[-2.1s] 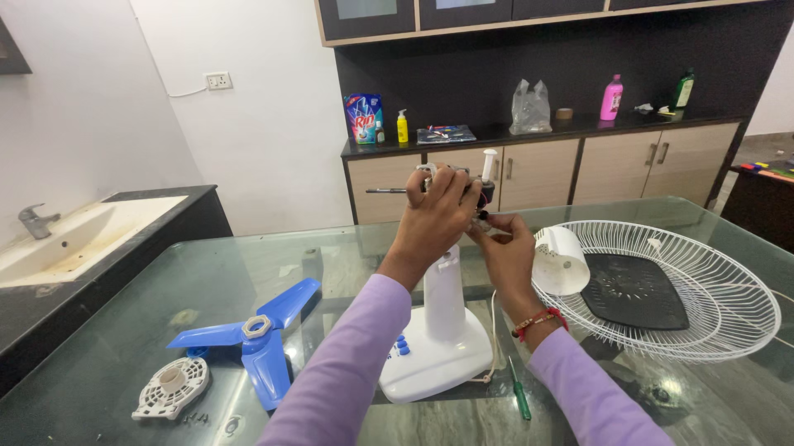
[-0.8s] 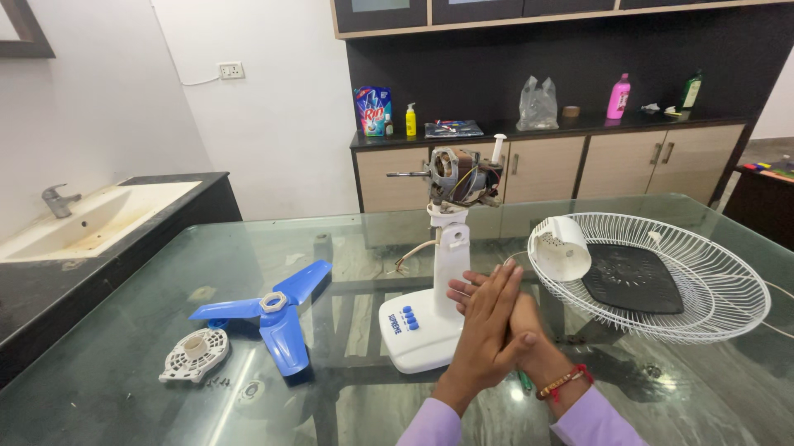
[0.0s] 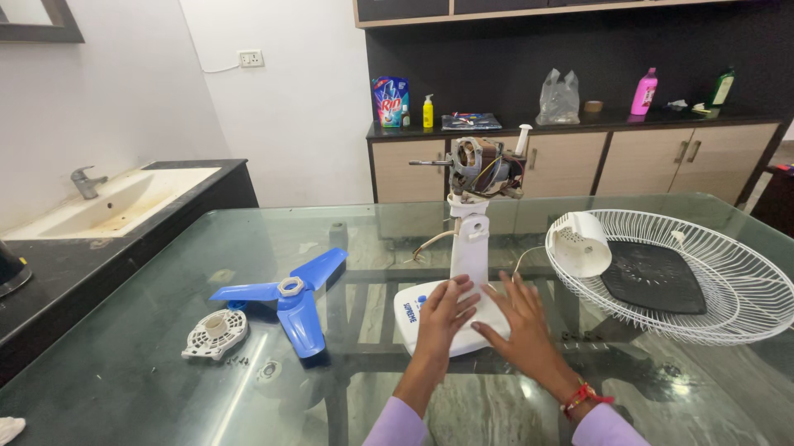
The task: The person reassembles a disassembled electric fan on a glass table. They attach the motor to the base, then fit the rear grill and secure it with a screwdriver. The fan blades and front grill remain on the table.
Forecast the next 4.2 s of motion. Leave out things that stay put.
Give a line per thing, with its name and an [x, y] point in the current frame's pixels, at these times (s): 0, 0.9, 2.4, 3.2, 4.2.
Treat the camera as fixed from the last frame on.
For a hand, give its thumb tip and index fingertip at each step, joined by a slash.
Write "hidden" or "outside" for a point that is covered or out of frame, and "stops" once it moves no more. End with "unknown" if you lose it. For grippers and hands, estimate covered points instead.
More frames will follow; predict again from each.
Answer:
left hand: [450, 282]/[465, 276] [474, 276]/[444, 250] [472, 245]/[446, 238] [418, 310]/[392, 286] [380, 292]/[374, 273]
right hand: [475, 324]/[485, 282] [532, 148]/[504, 155] [539, 174]/[506, 185] [559, 261]/[522, 264] [578, 293]/[581, 272]

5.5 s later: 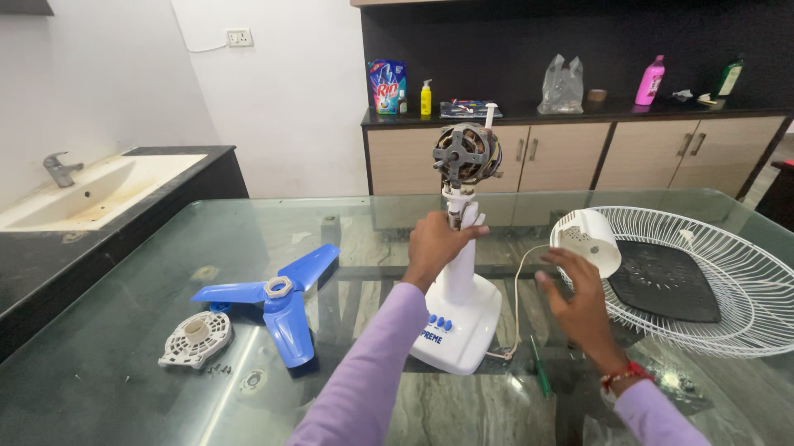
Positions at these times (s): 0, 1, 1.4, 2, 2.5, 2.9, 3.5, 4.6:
white fan stand with exposed motor: [458, 270] [463, 267] [459, 275] [458, 275] [472, 273] [474, 268] [464, 287] [462, 291]
left hand: [486, 233]/[462, 232] [478, 235]/[453, 221] [471, 248]/[457, 229] [476, 250]/[457, 221] [479, 237]/[467, 216] [475, 227]/[472, 222] [459, 240]/[457, 252] [460, 249]/[442, 266]
right hand: [539, 277]/[545, 257] [509, 147]/[489, 142] [509, 153]/[490, 148] [512, 158]/[502, 144] [506, 148]/[499, 140] [499, 160]/[493, 159] [474, 208]/[473, 211] [470, 217]/[469, 226]

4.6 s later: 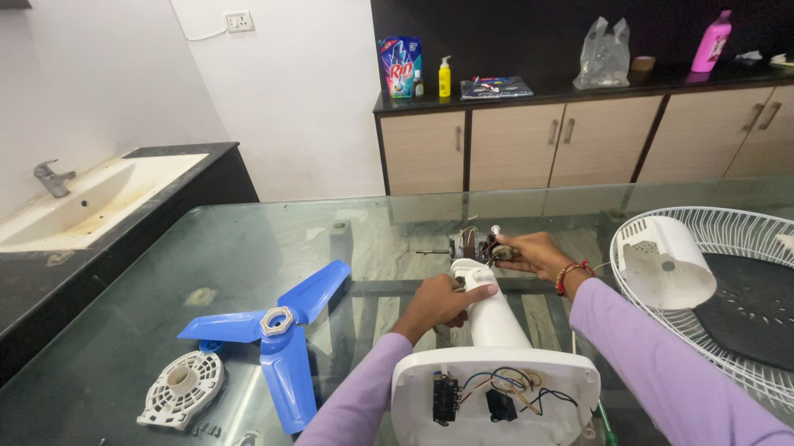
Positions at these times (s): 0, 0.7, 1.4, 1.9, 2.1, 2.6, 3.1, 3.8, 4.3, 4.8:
white fan stand with exposed motor: [494, 330] [482, 350] [482, 350] [490, 349] [489, 346] [482, 326] [477, 317] [484, 310] stops
left hand: [492, 290]/[468, 305] [477, 292]/[452, 223] outside/[453, 363] [448, 437]/[426, 376] [444, 427]/[423, 376] [441, 387]/[418, 344] [444, 378]/[420, 328] [394, 395]/[362, 356] [376, 386]/[352, 365] [377, 387]/[376, 383]
right hand: [500, 237]/[498, 246] [514, 254]/[508, 241] outside/[543, 397] outside/[567, 380] [560, 444]/[564, 375] [546, 408]/[550, 341] [533, 401]/[545, 325] [625, 420]/[619, 394] outside/[598, 431] [643, 418]/[647, 430]

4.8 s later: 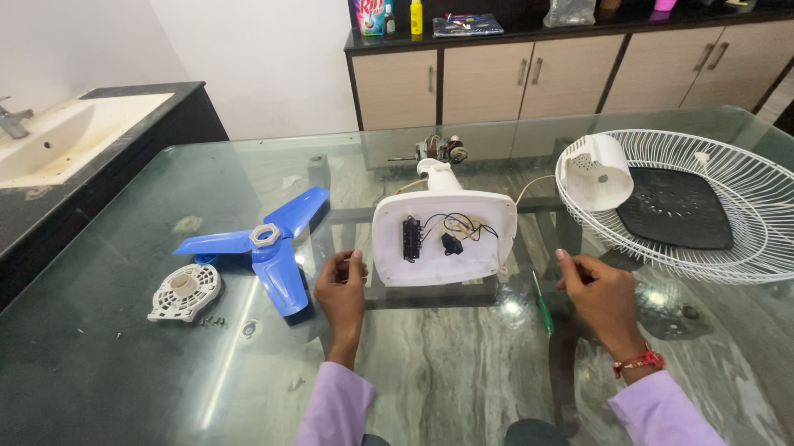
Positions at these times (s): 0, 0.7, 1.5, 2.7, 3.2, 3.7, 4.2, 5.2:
black vented base cover plate: [672, 208] [672, 208] [672, 208] [674, 209] [679, 203] [734, 197] [742, 187] [537, 223]
left hand: [357, 255]/[356, 255] [352, 255]/[362, 262] [354, 250]/[363, 249] [350, 251]/[366, 253] [347, 249]/[365, 252] [345, 249]/[362, 252] [377, 269]/[339, 243] [447, 290]/[425, 253]
right hand: [559, 256]/[563, 268] [564, 257]/[566, 266] [690, 228]/[694, 223] [722, 221]/[733, 232] [735, 211]/[726, 215] outside outside [606, 265]/[588, 254]

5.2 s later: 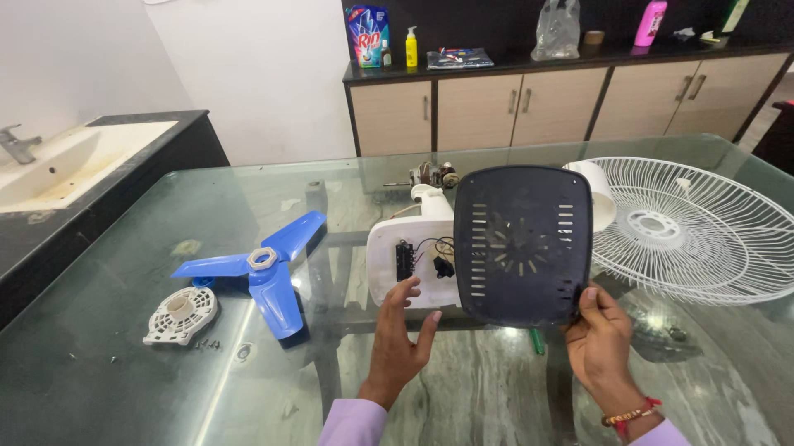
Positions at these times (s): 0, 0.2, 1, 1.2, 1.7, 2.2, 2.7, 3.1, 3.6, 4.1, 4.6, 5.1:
black vented base cover plate: [522, 247] [520, 243] [471, 289] [461, 297] [476, 301] [475, 287] [485, 280] [487, 292] [485, 306] [470, 319] [471, 325] [468, 328]
left hand: [436, 314]/[414, 278] [432, 308]/[416, 275] [364, 277]/[386, 261] [364, 275]/[385, 264] [381, 283]/[393, 280] [384, 281]/[396, 281] [384, 285]/[396, 282] [394, 290]/[397, 279] [386, 290]/[388, 283] [367, 305]/[387, 283] [397, 337]/[377, 298] [395, 343]/[375, 303]
right hand: [590, 288]/[573, 277] [584, 289]/[568, 277] [548, 311]/[538, 296] [541, 315]/[531, 302] [566, 308]/[549, 295] [582, 283]/[550, 279] [588, 279]/[573, 294] [597, 262]/[567, 285] [590, 284]/[569, 306] [578, 310]/[558, 323] [564, 317]/[557, 318] [551, 339]/[567, 322]

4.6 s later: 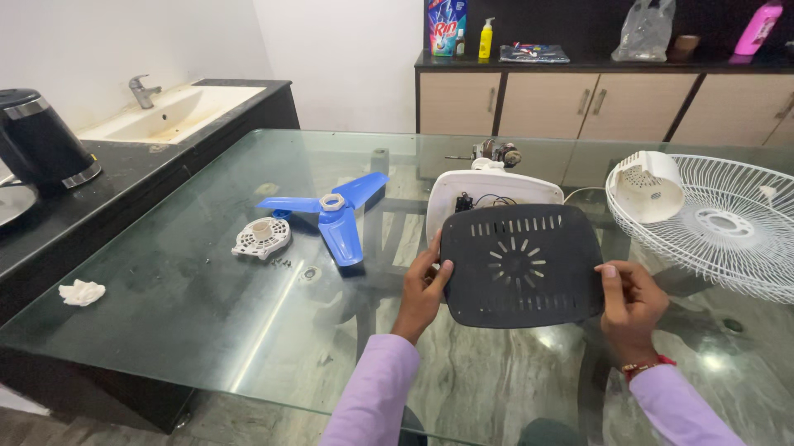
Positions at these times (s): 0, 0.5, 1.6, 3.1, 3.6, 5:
white fan stand with exposed motor: [493, 177] [493, 177] [493, 177] [488, 192] [488, 214] [472, 217]
black vented base cover plate: [520, 265] [517, 267] [525, 260] [631, 204] [617, 213] [563, 243]
left hand: [452, 266]/[439, 231] [449, 272]/[438, 233] [445, 282]/[441, 235] [430, 241]/[427, 204] [421, 271]/[416, 230] [415, 274]/[412, 234]
right hand: [610, 266]/[603, 269] [595, 283]/[613, 269] [591, 277]/[602, 266] [650, 269]/[646, 268] [653, 268]/[650, 261] [614, 269]/[614, 262]

